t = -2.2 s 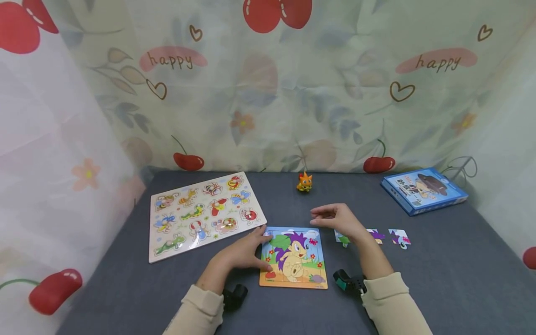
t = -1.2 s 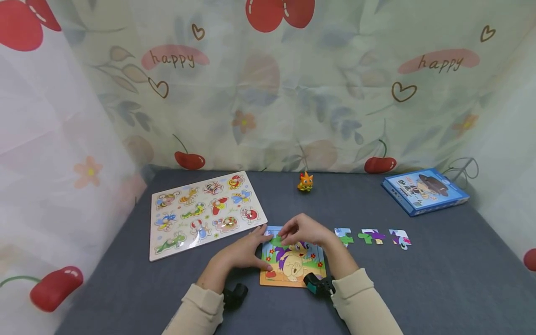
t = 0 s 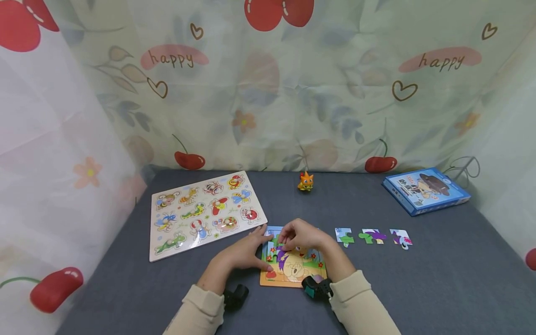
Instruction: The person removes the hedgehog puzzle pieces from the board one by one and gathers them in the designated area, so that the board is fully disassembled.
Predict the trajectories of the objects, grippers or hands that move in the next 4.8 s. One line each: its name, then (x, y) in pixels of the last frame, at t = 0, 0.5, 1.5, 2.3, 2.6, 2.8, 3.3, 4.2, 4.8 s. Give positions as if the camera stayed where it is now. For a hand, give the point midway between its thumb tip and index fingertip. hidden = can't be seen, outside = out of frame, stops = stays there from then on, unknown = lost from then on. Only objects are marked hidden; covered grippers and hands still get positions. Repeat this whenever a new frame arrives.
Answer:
puzzle piece with red flower and purple spines: (276, 253) (277, 253) (295, 248) (325, 251) (334, 251) (341, 254) (351, 260) (351, 263) (351, 264)
right hand: (281, 244) (282, 244) (298, 239) (324, 239) (336, 241) (343, 244) (352, 250) (353, 256) (353, 256)

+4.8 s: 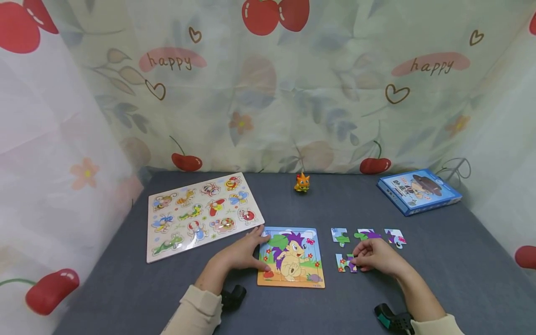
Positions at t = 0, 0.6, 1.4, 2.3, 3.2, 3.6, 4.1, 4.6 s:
right hand: (348, 256) (348, 256) (348, 259) (348, 258) (299, 238) (289, 241) stops

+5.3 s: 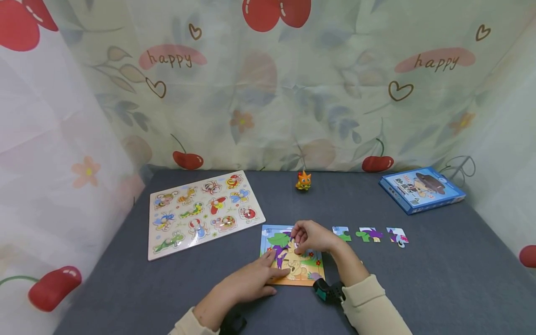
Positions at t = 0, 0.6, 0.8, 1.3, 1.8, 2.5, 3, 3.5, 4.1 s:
puzzle piece with beige hedgehog body: (292, 253) (293, 253) (293, 253) (298, 250) (316, 250) (342, 250) (362, 255) (377, 258) (381, 263)
right hand: (292, 242) (292, 239) (292, 237) (298, 234) (314, 233) (341, 232) (359, 236) (372, 239) (373, 245)

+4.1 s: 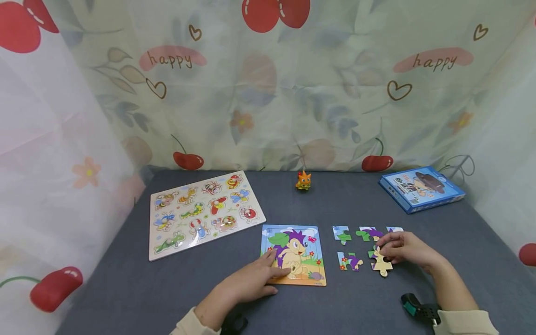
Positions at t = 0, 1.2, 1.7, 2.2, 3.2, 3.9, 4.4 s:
right hand: (374, 244) (375, 251) (376, 251) (373, 251) (371, 250) (349, 235) (315, 234)

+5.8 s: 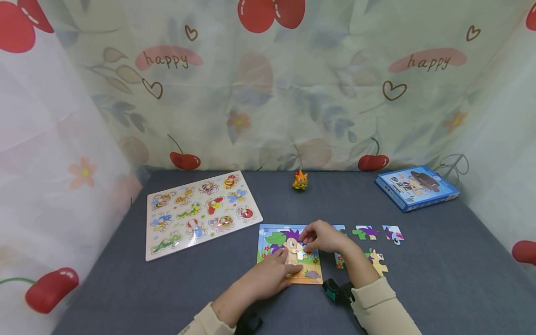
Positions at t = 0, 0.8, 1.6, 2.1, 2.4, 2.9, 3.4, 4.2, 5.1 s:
puzzle piece with hedgehog nose and flowers: (306, 252) (306, 250) (307, 248) (318, 246) (331, 247) (353, 249) (374, 253) (403, 262) (405, 262)
right hand: (300, 243) (303, 243) (310, 239) (323, 237) (334, 238) (356, 239) (375, 241) (401, 250) (405, 251)

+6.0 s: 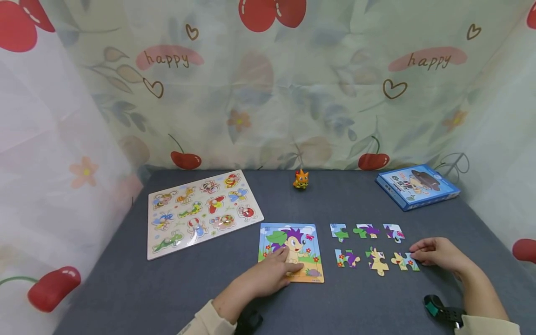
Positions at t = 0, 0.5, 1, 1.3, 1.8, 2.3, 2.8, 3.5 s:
left hand: (297, 271) (297, 271) (292, 262) (285, 258) (274, 250) (270, 254) (269, 255) unknown
right hand: (404, 249) (404, 246) (379, 238) (356, 233) (316, 233) (282, 238) (273, 247) (273, 252)

